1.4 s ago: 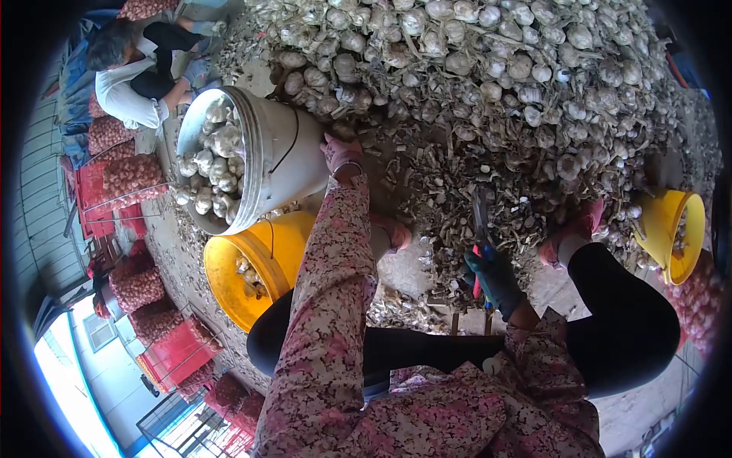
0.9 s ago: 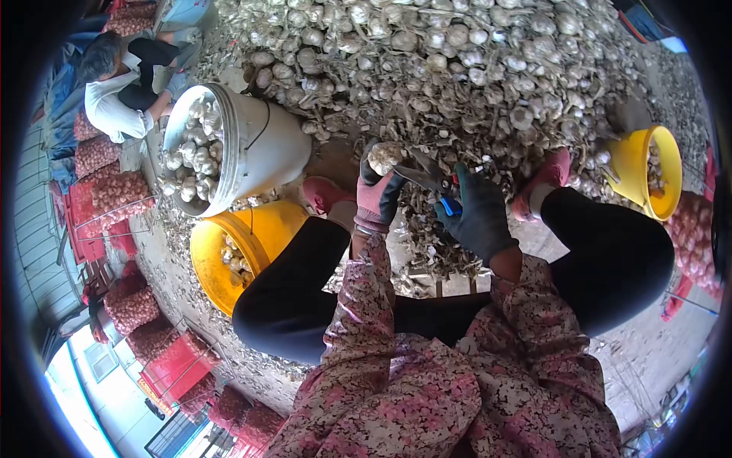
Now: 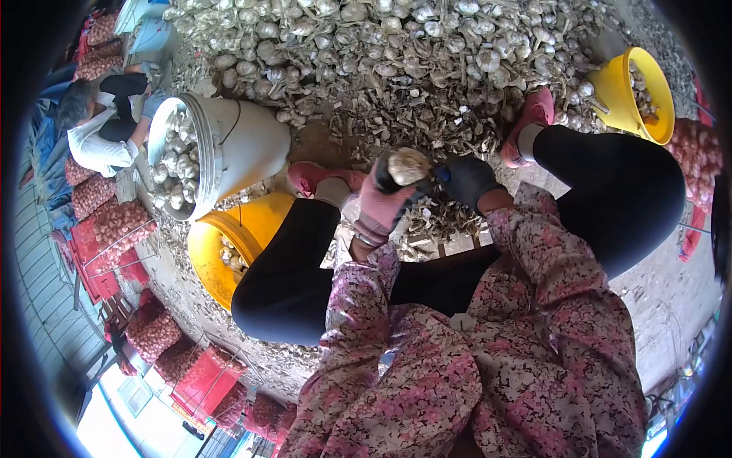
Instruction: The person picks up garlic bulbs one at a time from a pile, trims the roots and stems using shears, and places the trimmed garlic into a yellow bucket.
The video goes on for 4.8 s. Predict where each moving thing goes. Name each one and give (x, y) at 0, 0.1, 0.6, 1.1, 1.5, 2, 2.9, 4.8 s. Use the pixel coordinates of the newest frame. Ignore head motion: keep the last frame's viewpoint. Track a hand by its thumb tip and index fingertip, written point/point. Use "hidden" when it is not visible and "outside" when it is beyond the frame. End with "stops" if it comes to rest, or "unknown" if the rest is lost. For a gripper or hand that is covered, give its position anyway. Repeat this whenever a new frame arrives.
shears with red and blue handles: (432, 173) (435, 160) (419, 176) (422, 140) (422, 135) (405, 138) (412, 156) (403, 138)
large garlic bulb: (407, 166) (374, 158) (363, 156) hidden hidden hidden hidden hidden
garlic bulb: hidden hidden hidden hidden hidden (329, 115) (373, 138) hidden
left hand: (409, 184)/(394, 152) (381, 172)/(374, 149) (352, 161)/(367, 151) (278, 125)/(270, 121) (294, 122)/(277, 113) (331, 119)/(327, 116) (359, 147)/(374, 134) (318, 123)/(320, 113)
right hand: (444, 180)/(450, 168) (436, 183)/(446, 169) (424, 197)/(432, 189) (416, 151)/(414, 162) (412, 152)/(413, 158) (409, 158)/(421, 140) (423, 176)/(435, 142) (406, 158)/(417, 137)

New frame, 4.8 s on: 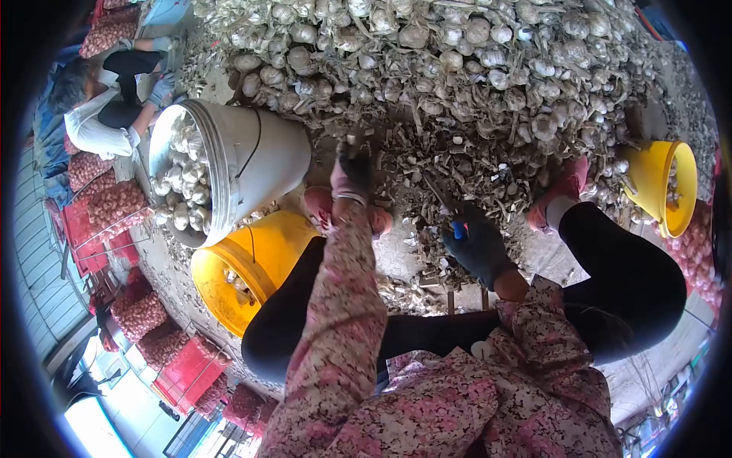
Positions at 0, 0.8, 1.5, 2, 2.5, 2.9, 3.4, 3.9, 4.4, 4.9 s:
shears with red and blue handles: (447, 207) (486, 227) (663, 209) (601, 238) (520, 210) (528, 223) (539, 241) (484, 268) (478, 256) (478, 266)
small garlic bulb: (352, 144) (423, 206) hidden hidden hidden hidden hidden hidden hidden hidden
brownish garlic bulb: hidden hidden hidden hidden hidden hidden (451, 183) (457, 243) (449, 246) (436, 231)
left hand: (346, 150)/(350, 139) (433, 217)/(434, 204) (514, 248)/(516, 206) (387, 166)/(382, 163) (350, 124)/(342, 122) (383, 131)/(376, 126) (458, 204)/(461, 188) (460, 264)/(443, 227) (461, 260)/(447, 238) (448, 247)/(432, 220)
right hand: (447, 232)/(461, 209) (474, 255)/(482, 243) (661, 219)/(670, 210) (599, 271)/(579, 261) (509, 233)/(502, 250) (485, 262)/(488, 263) (525, 272)/(560, 235) (490, 289)/(515, 247) (497, 275)/(502, 256) (485, 288)/(504, 247)

